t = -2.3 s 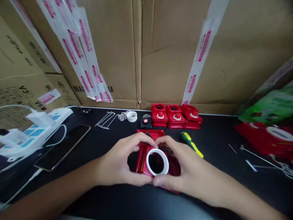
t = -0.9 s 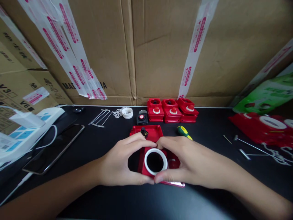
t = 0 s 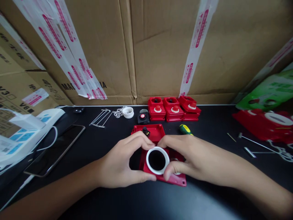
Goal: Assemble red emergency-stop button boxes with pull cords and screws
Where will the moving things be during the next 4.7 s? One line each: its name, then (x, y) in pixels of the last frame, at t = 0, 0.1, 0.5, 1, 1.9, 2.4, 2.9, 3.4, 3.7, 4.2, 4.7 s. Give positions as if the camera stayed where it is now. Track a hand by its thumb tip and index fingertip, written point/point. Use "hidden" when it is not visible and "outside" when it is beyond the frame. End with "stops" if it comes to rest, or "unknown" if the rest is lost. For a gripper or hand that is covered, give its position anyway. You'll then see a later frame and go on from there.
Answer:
white plastic threaded ring: (157, 160) (158, 161) (158, 162) (156, 157) (156, 156) (156, 156) (156, 155) (157, 157) (157, 156) (155, 154) (155, 152)
red button box cover: (163, 167) (163, 167) (160, 165) (160, 159) (162, 159) (162, 159) (162, 158) (161, 159) (162, 159) (161, 158) (160, 156)
left hand: (159, 185)/(154, 155) (159, 185)/(153, 156) (156, 182)/(158, 147) (155, 175)/(159, 148) (154, 173)/(157, 143) (154, 174)/(155, 147) (154, 174)/(155, 139) (155, 174)/(158, 144) (156, 178)/(155, 145) (155, 175)/(148, 148) (153, 172)/(142, 155)
right hand: (159, 172)/(165, 160) (159, 170)/(164, 160) (162, 172)/(163, 157) (152, 176)/(161, 155) (159, 179)/(159, 152) (160, 176)/(161, 153) (167, 169)/(160, 152) (157, 171)/(160, 152) (163, 169)/(160, 152) (170, 163)/(158, 149) (168, 153)/(158, 147)

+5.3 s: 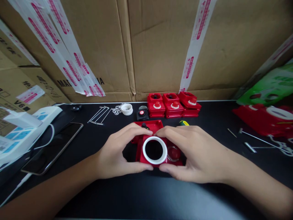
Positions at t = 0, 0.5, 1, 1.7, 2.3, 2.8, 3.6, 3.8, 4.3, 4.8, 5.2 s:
left hand: (153, 171)/(153, 135) (153, 171)/(149, 141) (150, 163)/(142, 155) (152, 165)/(153, 137) (151, 164)/(142, 146) (151, 161)/(154, 131) (152, 162)/(140, 148) (151, 164)/(142, 150) (153, 168)/(148, 139) (154, 168)/(151, 135) (156, 178)/(153, 140)
right hand: (159, 166)/(157, 145) (165, 160)/(157, 145) (165, 142)/(158, 140) (158, 161)/(158, 144) (165, 147)/(157, 140) (159, 160)/(159, 142) (165, 146)/(156, 141) (163, 140)/(158, 141) (156, 162)/(157, 144) (155, 163)/(157, 138) (161, 163)/(155, 144)

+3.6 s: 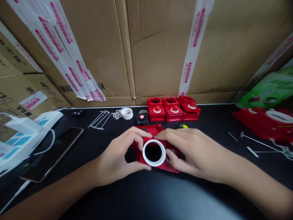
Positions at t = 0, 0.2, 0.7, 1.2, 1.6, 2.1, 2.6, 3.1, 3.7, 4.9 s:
white plastic threaded ring: (154, 153) (155, 155) (155, 154) (156, 153) (160, 159) (132, 106) (125, 110) stops
red button box cover: (159, 156) (159, 158) (158, 156) (156, 156) (150, 165) (145, 175) (143, 174) (142, 169) (139, 134) (149, 137)
red button box base: (150, 130) (150, 130) (150, 130) (150, 130) (150, 130) (150, 130) (150, 130) (150, 130) (150, 130) (151, 147)
left hand: (153, 168)/(141, 153) (152, 170)/(142, 155) (154, 174)/(149, 144) (154, 174)/(151, 140) (157, 185)/(153, 145) (156, 199)/(154, 164) (156, 202)/(152, 169) (153, 198)/(146, 165) (137, 137)/(132, 133) (146, 150)/(143, 127)
right hand: (165, 151)/(157, 146) (163, 145)/(158, 146) (157, 167)/(158, 149) (155, 169)/(157, 143) (162, 169)/(156, 149) (132, 111)/(131, 104) (122, 113)/(129, 107) (129, 103)/(133, 101) (189, 117)/(186, 121) (161, 146)/(158, 124)

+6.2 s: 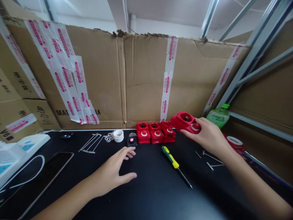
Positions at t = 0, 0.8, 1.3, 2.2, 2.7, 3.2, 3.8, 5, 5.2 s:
red button box cover: (188, 122) (180, 128) (180, 128) (178, 130) stops
red button box base: (184, 128) (180, 137) stops
red button box with white ring: (232, 144) (232, 144) (232, 144) (213, 142) (211, 114) (198, 104) (131, 147) (114, 163) (114, 167)
white pull cord with metal T-pin: (215, 159) (215, 159) (215, 159) (215, 159) (205, 143) (191, 146) (160, 165) (139, 164) (141, 162)
left hand: (134, 173)/(136, 149) (132, 170)/(136, 154) (131, 166)/(136, 155) (131, 167)/(137, 156) (130, 167)/(136, 157) (130, 166)/(136, 157) (109, 150)/(102, 128) (112, 176)/(124, 154) (109, 181)/(121, 158)
right hand: (182, 130)/(190, 127) (179, 131)/(184, 128) (180, 131)/(181, 127) (216, 138)/(221, 136) (221, 111)/(228, 104) (208, 96)/(213, 90) (146, 138)/(149, 129) (155, 168)/(154, 170) (156, 169)/(154, 169)

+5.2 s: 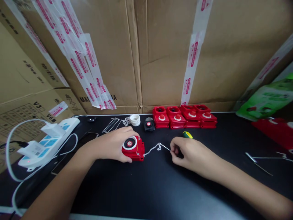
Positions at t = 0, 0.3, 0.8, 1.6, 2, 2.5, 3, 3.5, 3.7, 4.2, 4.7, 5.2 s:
red button box with white ring: (132, 148) (134, 150) (123, 145) stops
white pull cord with metal T-pin: (159, 146) (161, 144) (159, 147) (165, 159) (165, 156) (165, 155) (163, 158) (168, 156) (166, 156) (161, 154) (161, 156) (162, 157)
green and yellow screwdriver: (188, 135) (188, 135) (188, 135) (188, 135) (188, 135) (188, 135) (188, 135) (189, 139) (186, 140) (194, 148) stops
left hand: (129, 159)/(139, 140) (143, 148)/(146, 137) (157, 147)/(157, 146) (159, 155)/(155, 159) (162, 155)/(157, 157) (161, 156)/(158, 156) (158, 154)/(156, 157) (154, 150)/(153, 155) (154, 149)/(157, 151) (155, 150)/(158, 151) (157, 151)/(158, 151) (156, 153)/(159, 154)
right hand: (177, 154)/(175, 154) (173, 155)/(173, 154) (174, 153)/(172, 154) (173, 157)/(172, 160) (164, 160)/(166, 161) (167, 156)/(167, 160) (170, 157)/(169, 160) (185, 140)/(190, 137) (179, 141)/(181, 136) (164, 151)/(162, 154) (165, 154)/(163, 155) (166, 156)/(166, 158)

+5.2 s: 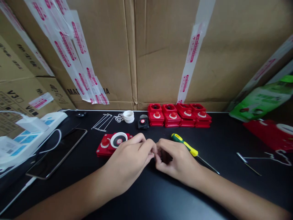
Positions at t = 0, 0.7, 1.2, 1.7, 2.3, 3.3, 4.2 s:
left hand: (149, 153)/(152, 154) (148, 153)/(149, 155) (146, 154)/(147, 156) (148, 161)/(150, 159) (146, 161)/(147, 161) (146, 157)/(148, 158) (147, 156)/(148, 158)

